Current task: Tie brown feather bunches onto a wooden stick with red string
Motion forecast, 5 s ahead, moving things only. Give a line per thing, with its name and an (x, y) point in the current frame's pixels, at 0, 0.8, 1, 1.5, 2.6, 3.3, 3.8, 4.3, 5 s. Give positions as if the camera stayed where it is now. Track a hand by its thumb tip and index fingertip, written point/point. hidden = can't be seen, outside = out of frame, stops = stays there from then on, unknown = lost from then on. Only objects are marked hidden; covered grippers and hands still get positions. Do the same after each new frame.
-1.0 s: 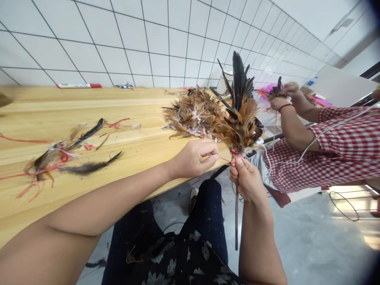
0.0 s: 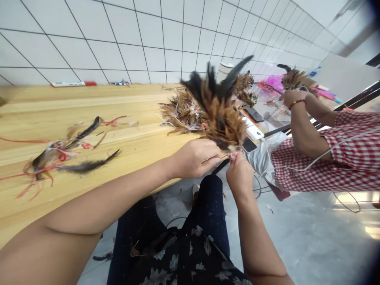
wooden stick with brown and black feathers: (226, 127) (197, 171) (247, 119) (240, 122) (245, 117) (258, 126) (264, 143) (257, 138) (267, 145)
strung bunch of brown feathers: (184, 112) (184, 112) (184, 112) (184, 112) (184, 112) (193, 108) (194, 110) (184, 109) (174, 118)
left hand: (221, 160)/(217, 165) (202, 154)/(200, 156) (203, 148)/(201, 151) (225, 168)/(218, 177) unknown
right hand: (231, 156)/(229, 160) (229, 176)/(225, 181) (244, 150)/(243, 162) (235, 139)/(233, 148) (240, 147)/(238, 158) (247, 151)/(247, 157) (255, 165)/(253, 172) (251, 157)/(247, 166) (262, 167)/(257, 175)

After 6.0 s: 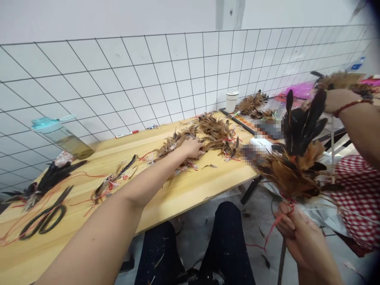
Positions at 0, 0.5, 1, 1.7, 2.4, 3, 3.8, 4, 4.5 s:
wooden stick with brown and black feathers: (293, 174) (297, 172) (282, 171) (304, 177) (276, 168) (220, 152) (181, 154) (181, 155) (182, 157)
strung bunch of brown feathers: (178, 146) (182, 150) (177, 148) (181, 149) (185, 154) (177, 146) (160, 151) stops
left hand: (203, 153)/(203, 149) (235, 160)/(231, 156) (208, 145)/(207, 144) (210, 151)/(208, 149) (187, 147)/(185, 142) (184, 157)/(184, 158) (181, 170)/(185, 168) (182, 172)/(186, 168) (185, 174)/(185, 172)
right hand: (288, 203)/(285, 216) (291, 204)/(284, 216) (278, 199)/(275, 212) (299, 206)/(292, 218) (270, 198)/(268, 210) (214, 173)/(217, 180) (180, 171)/(189, 178) (180, 173)/(189, 180) (182, 175)/(186, 183)

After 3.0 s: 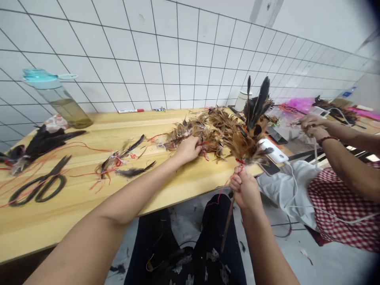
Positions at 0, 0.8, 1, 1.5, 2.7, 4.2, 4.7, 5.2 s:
wooden stick with brown and black feathers: (246, 147) (204, 143) (204, 143) (204, 146) (214, 140) (227, 139) (185, 180) (224, 147)
strung bunch of brown feathers: (195, 135) (182, 136) stops
left hand: (200, 147)/(199, 147) (201, 158)/(204, 157) (201, 160)/(204, 157) (205, 163)/(203, 161) (201, 160)/(197, 166) (198, 178)/(196, 184) (206, 149)/(202, 156) (203, 164)/(200, 168)
right hand: (238, 166)/(237, 172) (203, 159)/(207, 167) (204, 161)/(207, 169) (205, 163)/(204, 171) (215, 164)/(212, 169) (225, 153)/(224, 163) (210, 178)/(210, 182) (228, 170)/(227, 184)

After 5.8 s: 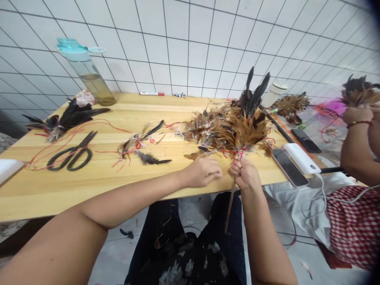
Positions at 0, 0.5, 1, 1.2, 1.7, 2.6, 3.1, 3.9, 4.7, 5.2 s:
wooden stick with brown and black feathers: (243, 135) (240, 132) (231, 140) (229, 140) (212, 140) (231, 134) (229, 133) (225, 133) (231, 136) (228, 133)
strung bunch of brown feathers: (205, 130) (208, 129) (205, 130) (202, 130) (192, 133) (195, 129) stops
left hand: (221, 174)/(218, 178) (200, 137)/(202, 139) (209, 150)/(208, 150) (211, 155)/(213, 156) (209, 156)/(212, 162) (211, 151)/(209, 155) unknown
right hand: (236, 153)/(237, 158) (231, 156)/(238, 158) (226, 165)/(231, 167) (223, 166)/(228, 165) (213, 167)/(211, 166) (224, 153)/(227, 164) (228, 154)/(228, 165) (223, 156)/(224, 166) (232, 159)/(233, 167) (234, 158)/(229, 160)

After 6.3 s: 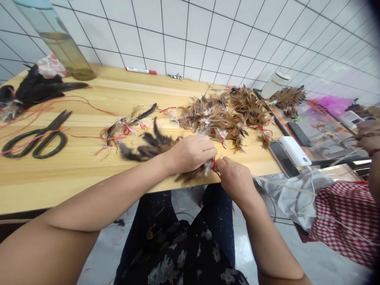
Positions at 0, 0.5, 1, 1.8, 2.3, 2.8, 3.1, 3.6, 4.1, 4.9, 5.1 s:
wooden stick with brown and black feathers: (190, 173) (204, 159) (216, 121) (186, 169) (233, 138) (214, 110) (187, 89) (209, 86) stops
right hand: (221, 168)/(218, 170) (227, 174)/(231, 183) (221, 147)/(220, 149) (217, 171)/(215, 175) (239, 168)/(238, 180) (208, 133)/(211, 139) (189, 115)/(198, 123) (207, 113)/(212, 113) (206, 113)/(213, 112) (205, 114)/(211, 111) (205, 115)/(209, 111)

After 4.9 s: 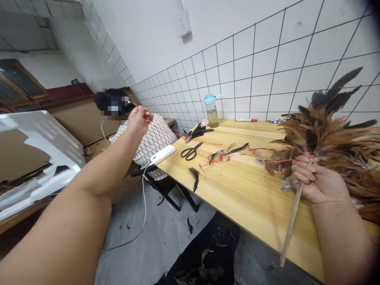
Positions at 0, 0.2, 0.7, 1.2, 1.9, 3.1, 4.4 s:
wooden stick with brown and black feathers: (313, 135) (312, 135) (313, 131) (339, 132) (288, 142) (286, 145) (271, 147)
long red string: (140, 111) (96, 116) (126, 142) (252, 171) (219, 200) (225, 197) (217, 202)
left hand: (142, 102)/(147, 113) (89, 92)/(98, 109) (129, 117)/(123, 114) (275, 174)/(274, 166) (261, 154)/(263, 156) (261, 154)/(263, 159) (258, 157)/(262, 158)
right hand: (300, 165)/(309, 164) (299, 166)/(308, 163) (301, 168)/(309, 158) (313, 169)/(326, 163) (280, 168)/(288, 166) (278, 167)/(283, 166) (270, 160)/(268, 168)

